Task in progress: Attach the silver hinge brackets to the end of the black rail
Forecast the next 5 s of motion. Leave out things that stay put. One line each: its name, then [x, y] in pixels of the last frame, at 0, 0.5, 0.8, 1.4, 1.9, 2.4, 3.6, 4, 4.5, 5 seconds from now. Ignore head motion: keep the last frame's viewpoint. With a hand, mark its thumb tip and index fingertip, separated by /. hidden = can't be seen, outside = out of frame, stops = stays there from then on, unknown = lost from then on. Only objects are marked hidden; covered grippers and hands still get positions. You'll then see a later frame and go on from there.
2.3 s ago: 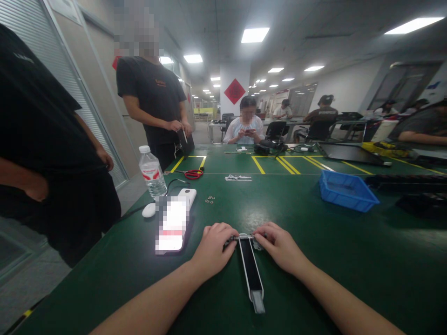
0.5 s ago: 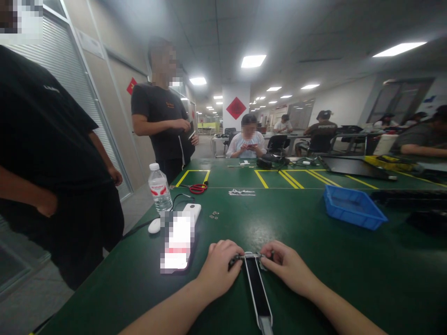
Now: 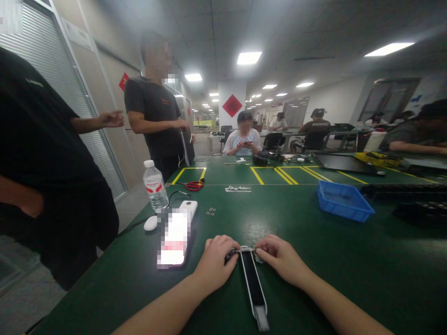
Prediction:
right hand: [258, 250]/[254, 252] [258, 249]/[256, 254] [260, 247]/[259, 252] [259, 251]/[253, 242] [260, 252]/[255, 250] [259, 251]/[254, 247] [258, 249]/[258, 253] [258, 249]/[257, 252] [257, 248]/[257, 253] [258, 251]/[254, 248]

